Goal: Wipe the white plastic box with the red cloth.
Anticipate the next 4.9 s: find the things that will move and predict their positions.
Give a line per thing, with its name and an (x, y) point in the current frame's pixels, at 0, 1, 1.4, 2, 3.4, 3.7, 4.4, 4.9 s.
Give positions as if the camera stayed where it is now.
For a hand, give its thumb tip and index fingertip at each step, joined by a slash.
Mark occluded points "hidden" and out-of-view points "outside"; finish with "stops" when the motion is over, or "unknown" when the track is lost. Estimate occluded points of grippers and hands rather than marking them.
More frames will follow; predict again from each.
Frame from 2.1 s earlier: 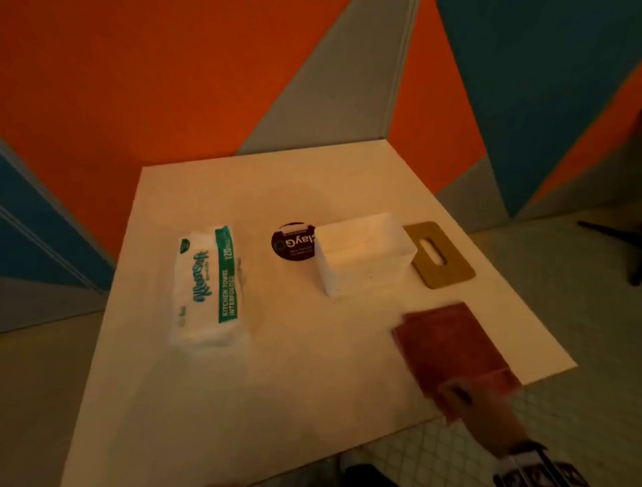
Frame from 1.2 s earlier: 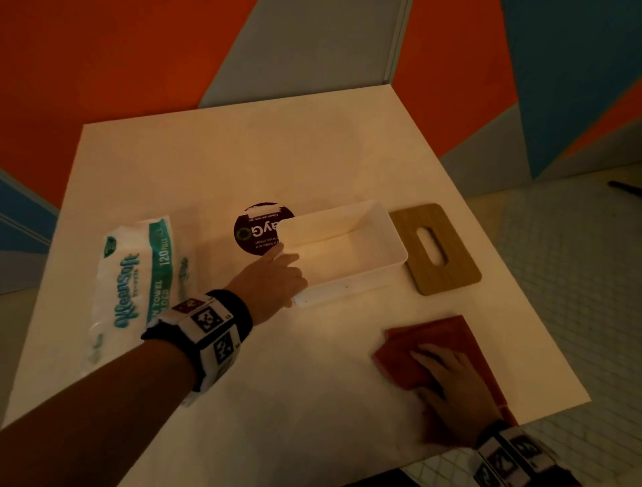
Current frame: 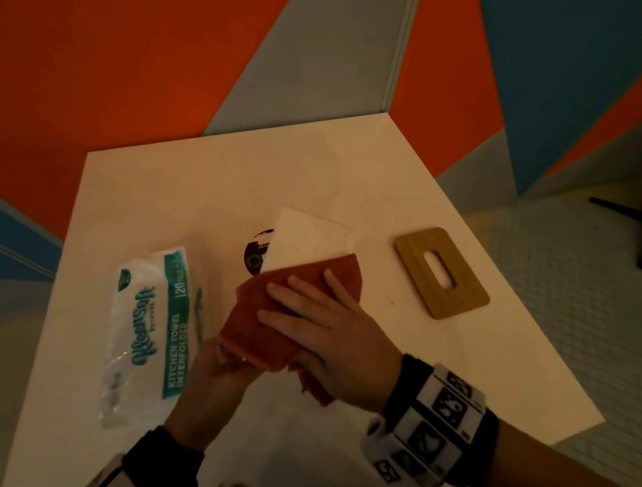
white plastic box: (304, 256) (357, 286) (393, 275) (373, 280) (323, 287) (322, 302) (317, 257) (313, 293)
red cloth: (291, 313) (388, 338) (420, 346) (421, 294) (399, 277) (393, 322) (324, 305) (363, 287)
left hand: (282, 353)/(289, 360) (342, 350)/(349, 322) (368, 297)/(384, 290) (391, 286)/(411, 278) (365, 339)/(377, 313) (356, 287)/(381, 275) (334, 322)/(342, 273) (315, 337)/(341, 260)
right hand: (281, 348)/(259, 308) (388, 282)/(383, 275) (400, 310)/(427, 273) (413, 310)/(414, 253) (384, 226)/(367, 225) (376, 271)/(371, 260) (310, 336)/(292, 280) (351, 228)/(339, 205)

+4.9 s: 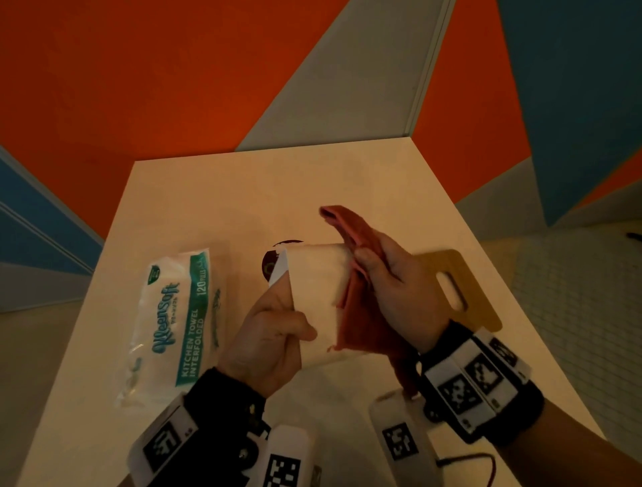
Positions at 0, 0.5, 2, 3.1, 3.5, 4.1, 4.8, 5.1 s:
white plastic box: (319, 298) (322, 306) (339, 261) (349, 299) (347, 269) (342, 278) (335, 288) (324, 279)
red cloth: (365, 296) (349, 302) (370, 306) (393, 302) (391, 328) (368, 337) (422, 278) (379, 270)
left hand: (316, 337)/(345, 268) (327, 345)/(361, 289) (331, 342)/(351, 303) (342, 360)/(368, 336) (346, 339)/(356, 271) (304, 210)/(362, 232) (324, 275)/(341, 256) (329, 288)/(349, 272)
right hand: (357, 240)/(350, 219) (335, 316)/(328, 270) (374, 298)/(341, 270) (377, 255)/(382, 224) (360, 345)/(392, 269) (366, 369)/(360, 311) (408, 297)/(419, 239) (362, 261)/(351, 226)

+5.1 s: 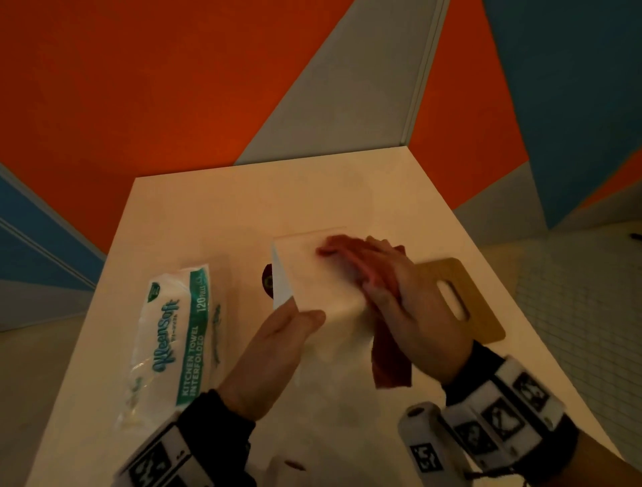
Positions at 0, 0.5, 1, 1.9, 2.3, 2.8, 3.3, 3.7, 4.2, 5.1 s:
white plastic box: (321, 296) (327, 348) (326, 300) (320, 291) (327, 301) (332, 287) (336, 291) (350, 310) (349, 317) (321, 307)
red cloth: (376, 286) (328, 270) (332, 251) (390, 319) (392, 356) (380, 282) (355, 258) (396, 299) (414, 298) (339, 251)
left hand: (326, 305)/(345, 289) (342, 326)/(347, 334) (342, 325)/(370, 314) (337, 335)/(345, 315) (346, 322)/(341, 274) (353, 352)/(375, 317) (360, 382)/(381, 356) (371, 388)/(419, 353) (411, 363)/(397, 356) (330, 341)/(324, 269)
right hand: (359, 277)/(347, 242) (287, 305)/(277, 271) (336, 263)/(316, 234) (355, 266)/(354, 241) (359, 359)/(384, 298) (376, 276)/(359, 233) (328, 248)/(302, 216) (363, 268)/(359, 244) (398, 287)/(381, 272) (337, 267)/(329, 216)

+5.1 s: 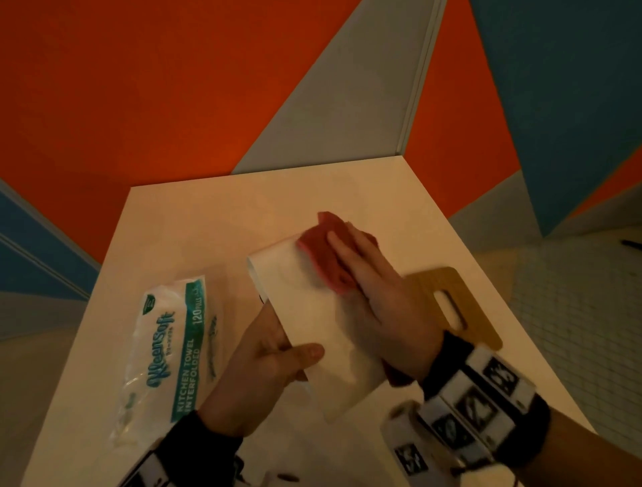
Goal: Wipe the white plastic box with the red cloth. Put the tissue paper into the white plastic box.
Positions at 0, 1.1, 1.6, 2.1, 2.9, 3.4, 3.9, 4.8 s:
white plastic box: (319, 321) (324, 323) (349, 274) (378, 303) (374, 315) stops
red cloth: (336, 261) (357, 275) (468, 451) (477, 417) (459, 435) (433, 414) stops
kitchen towel plastic package: (167, 356) (167, 356) (167, 356) (167, 356) (167, 356) (167, 356) (167, 356) (136, 361)
left hand: (328, 357)/(321, 283) (323, 353)/(315, 289) (333, 297)/(347, 264) (372, 335)/(400, 323) (355, 350)/(348, 326) (329, 366)/(334, 348) (166, 378)/(169, 353) (166, 389)/(175, 374)
right hand: (335, 280)/(326, 230) (349, 268)/(350, 226) (467, 414)/(440, 382) (478, 433)/(465, 387) (445, 376)/(442, 356) (437, 335)/(434, 318) (308, 338)/(319, 331) (206, 344)/(202, 350)

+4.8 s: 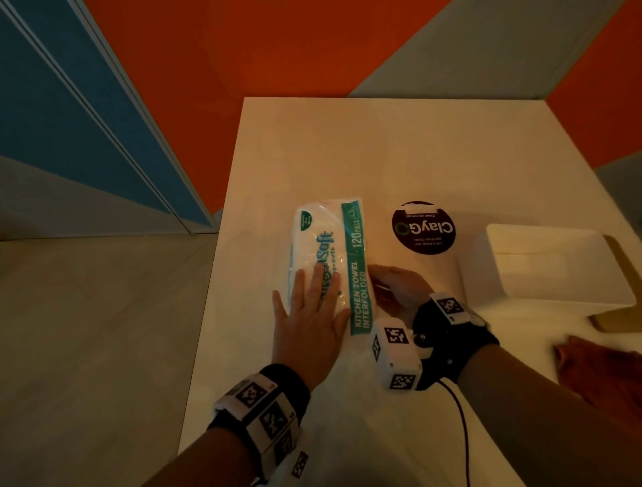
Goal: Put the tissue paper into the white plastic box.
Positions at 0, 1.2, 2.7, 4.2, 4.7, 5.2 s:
kitchen towel plastic package: (329, 269) (302, 259) stops
stack of white tissue paper: hidden (332, 269) (335, 248) (304, 222) (330, 284) (439, 275)
left hand: (347, 302)/(333, 290) (247, 319)/(229, 284) (325, 254)/(302, 216) (254, 214)/(244, 164) (296, 310)/(296, 284) (401, 246)/(403, 228)
right hand: (365, 268)/(365, 273) (336, 303)/(333, 293) (330, 302)/(327, 283) (369, 249)/(356, 208) (396, 313)/(401, 261) (513, 270)/(527, 234)

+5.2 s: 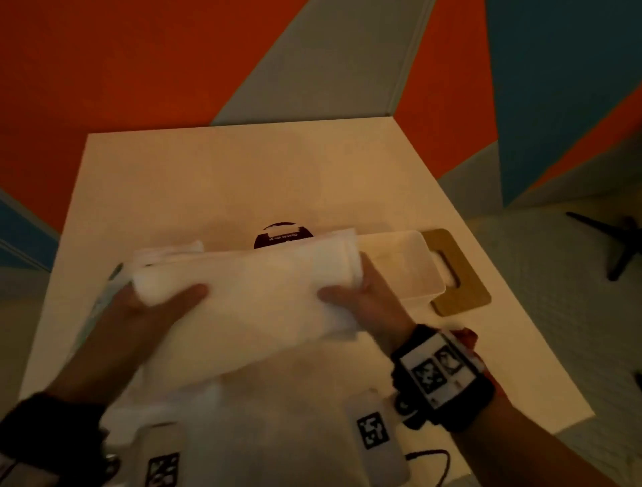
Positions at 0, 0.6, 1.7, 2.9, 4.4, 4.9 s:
stack of white tissue paper: (251, 306) (386, 265) (388, 273) (381, 286) stops
stack of white tissue paper: (166, 256) (166, 256) (166, 256) (166, 256) (80, 278) (106, 289)
left hand: (199, 286)/(197, 268) (364, 256)/(347, 223) (374, 321)/(353, 308) (312, 292)/(302, 269) (60, 275)/(66, 257) outside/(33, 234)
right hand: (317, 287)/(330, 250) (424, 262)/(406, 242) (417, 270)/(402, 266) (415, 291)/(406, 285) (145, 291)/(176, 264) (193, 318)/(190, 270)

